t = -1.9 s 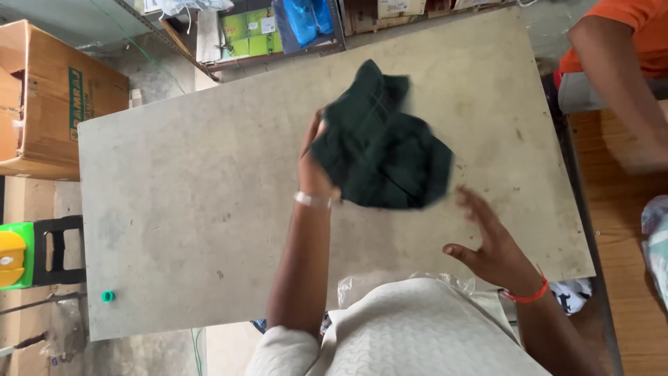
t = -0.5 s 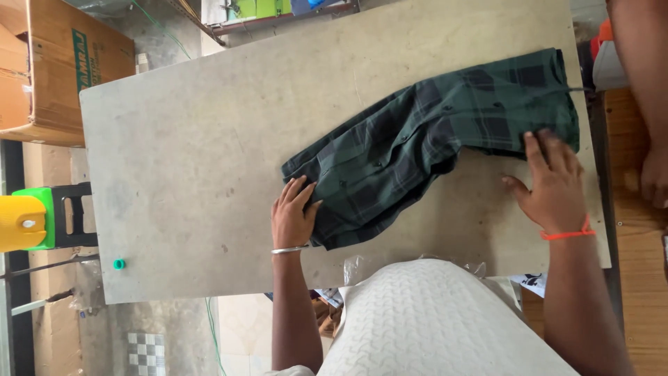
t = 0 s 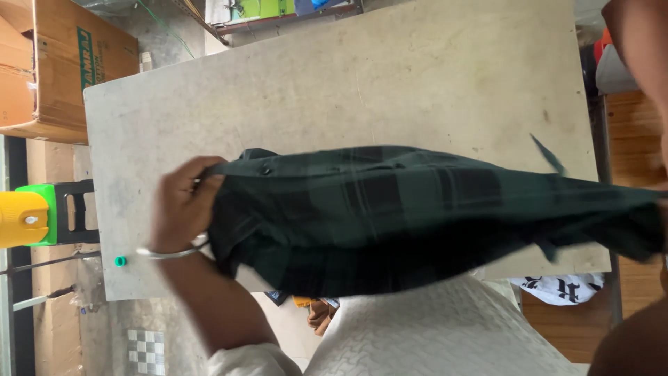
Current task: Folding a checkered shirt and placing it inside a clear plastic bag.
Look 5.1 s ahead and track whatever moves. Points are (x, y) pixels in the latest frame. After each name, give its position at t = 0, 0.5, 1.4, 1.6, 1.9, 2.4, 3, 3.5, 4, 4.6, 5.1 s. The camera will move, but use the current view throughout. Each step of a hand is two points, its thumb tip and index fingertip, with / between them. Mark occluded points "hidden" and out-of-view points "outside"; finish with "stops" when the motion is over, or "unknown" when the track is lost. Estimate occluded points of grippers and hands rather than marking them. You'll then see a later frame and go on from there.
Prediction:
green and black checkered shirt: (417, 214) (410, 140) (431, 146) (417, 118) (400, 126) (435, 145) (429, 155) (443, 175) (417, 105) (405, 131) (416, 138)
left hand: (222, 175)/(226, 167) (302, 173)/(280, 113) (193, 129)/(191, 115) (210, 118)/(186, 106) (349, 147)/(308, 135) (281, 161)/(275, 151) (321, 163)/(304, 135) (335, 198)/(316, 163) (315, 75)/(289, 56) (277, 95)/(251, 73) (394, 246)/(394, 218)

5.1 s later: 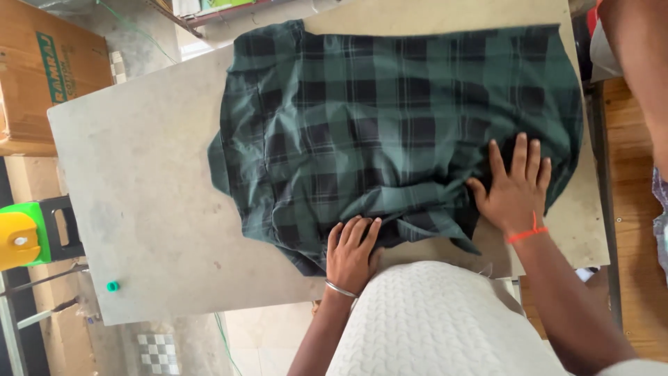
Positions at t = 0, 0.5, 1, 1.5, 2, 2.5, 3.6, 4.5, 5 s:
green and black checkered shirt: (397, 136) (392, 116) (396, 144) (395, 153) (398, 164) (397, 173) (423, 132) (419, 128) (423, 136)
left hand: (382, 251)/(380, 223) (269, 286)/(272, 269) (284, 311)/(278, 275) (247, 207)/(219, 198) (243, 261)/(226, 234) (244, 244)/(231, 226) (278, 192)/(251, 174) (293, 195)/(261, 180) (292, 185)/(261, 168)
right hand: (470, 180)/(492, 145) (486, 146)/(506, 114) (490, 225)/(499, 165) (516, 253)/(509, 237) (520, 248)/(508, 216) (509, 225)/(517, 193) (500, 157)/(524, 131) (498, 166)/(521, 143) (501, 176)/(525, 152)

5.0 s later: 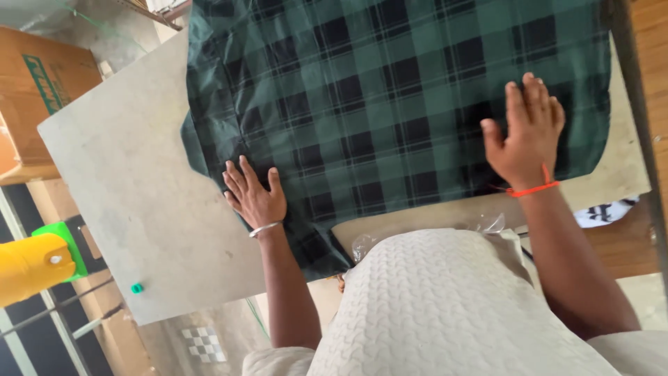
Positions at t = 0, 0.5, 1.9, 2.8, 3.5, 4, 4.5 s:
green and black checkered shirt: (397, 94) (391, 94) (391, 116) (392, 125) (387, 130) (385, 111) (396, 96)
left hand: (273, 170)/(239, 159) (269, 165)/(236, 155) (259, 228)/(244, 235) (256, 255)/(255, 247) (257, 279)/(258, 267) (226, 258)/(226, 246) (215, 157)/(218, 151)
right hand: (486, 123)/(510, 91) (479, 143)/(497, 117) (580, 154)/(623, 133) (594, 163)/(592, 153) (598, 176)/(589, 176) (632, 140)/(612, 129) (600, 58)/(601, 49)

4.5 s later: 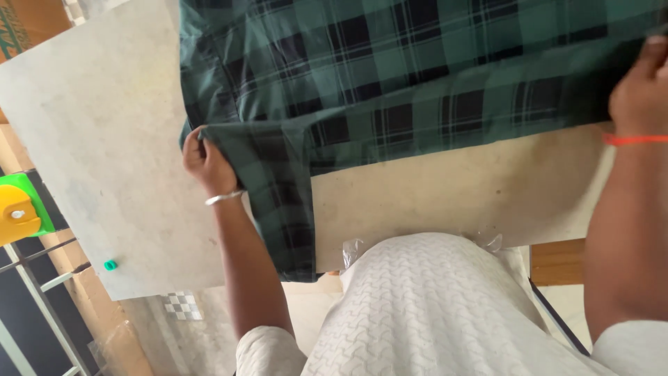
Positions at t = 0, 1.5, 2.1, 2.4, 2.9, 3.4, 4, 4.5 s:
green and black checkered shirt: (417, 78) (409, 93) (424, 94) (421, 90) (408, 93) (395, 93) (401, 93) (401, 86)
left hand: (207, 135)/(211, 129) (219, 179)/(176, 150) (391, 144)/(361, 108) (372, 155)/(359, 125) (300, 233)/(270, 224) (241, 235)/(228, 223) (310, 236)/(266, 193) (274, 204)/(241, 198)
right hand: (653, 51)/(655, 40) (621, 106)/(660, 68) (542, 121)/(574, 82) (565, 103)/(608, 65) (570, 108)/(610, 71) (511, 122)/(521, 102) (411, 209)/(396, 201) (588, 216)/(574, 151)

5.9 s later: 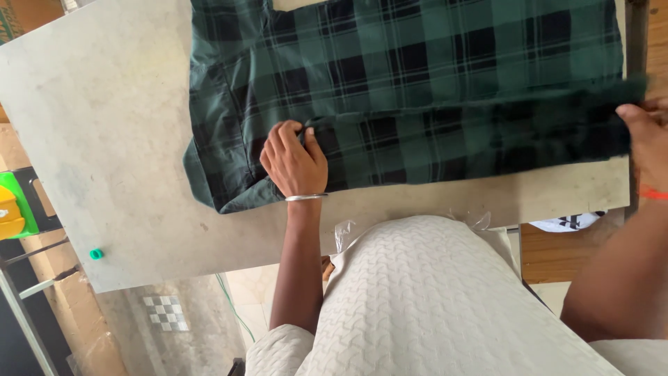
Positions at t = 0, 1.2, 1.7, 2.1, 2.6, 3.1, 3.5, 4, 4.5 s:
green and black checkered shirt: (407, 99) (408, 107) (410, 104) (412, 98) (407, 121) (403, 108) (394, 112) (394, 107) (402, 126)
left hand: (311, 128)/(298, 123) (278, 195)/(246, 179) (347, 145)/(320, 113) (356, 135)/(333, 103) (348, 160)/(324, 130) (235, 99)/(211, 81) (219, 76)/(197, 72) (185, 79)/(178, 79) (247, 179)/(235, 174)
right hand: (622, 114)/(629, 115) (554, 132)/(591, 98) (540, 117)/(580, 83) (542, 113)/(581, 83) (529, 135)/(561, 106) (556, 104)/(587, 77) outside outside (566, 109)/(569, 107)

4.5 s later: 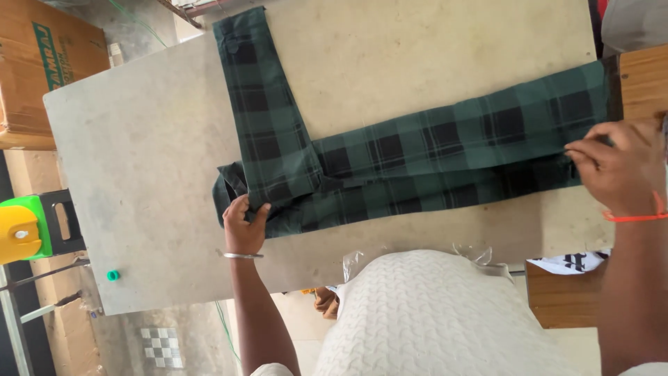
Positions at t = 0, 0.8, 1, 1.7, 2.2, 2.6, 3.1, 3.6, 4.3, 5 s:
green and black checkered shirt: (417, 162) (430, 165) (426, 166) (432, 161) (425, 164) (423, 167) (420, 165) (426, 154) (433, 161) (427, 153)
left hand: (268, 204)/(258, 199) (404, 196)/(384, 158) (349, 140)/(321, 117) (337, 112)/(326, 79) (374, 190)/(371, 166) (306, 160)/(286, 136) (296, 162)/(291, 152) (296, 151)/(291, 132) (384, 188)/(358, 158) (381, 177)/(357, 137)
right hand: (573, 154)/(576, 153) (578, 107)/(614, 81) (572, 108)/(605, 86) (572, 104)/(609, 76) (570, 104)/(608, 72) (476, 63)/(518, 11) (499, 69)/(513, 58) (661, 109)/(638, 111) (576, 130)/(607, 102) (576, 171)/(639, 155)

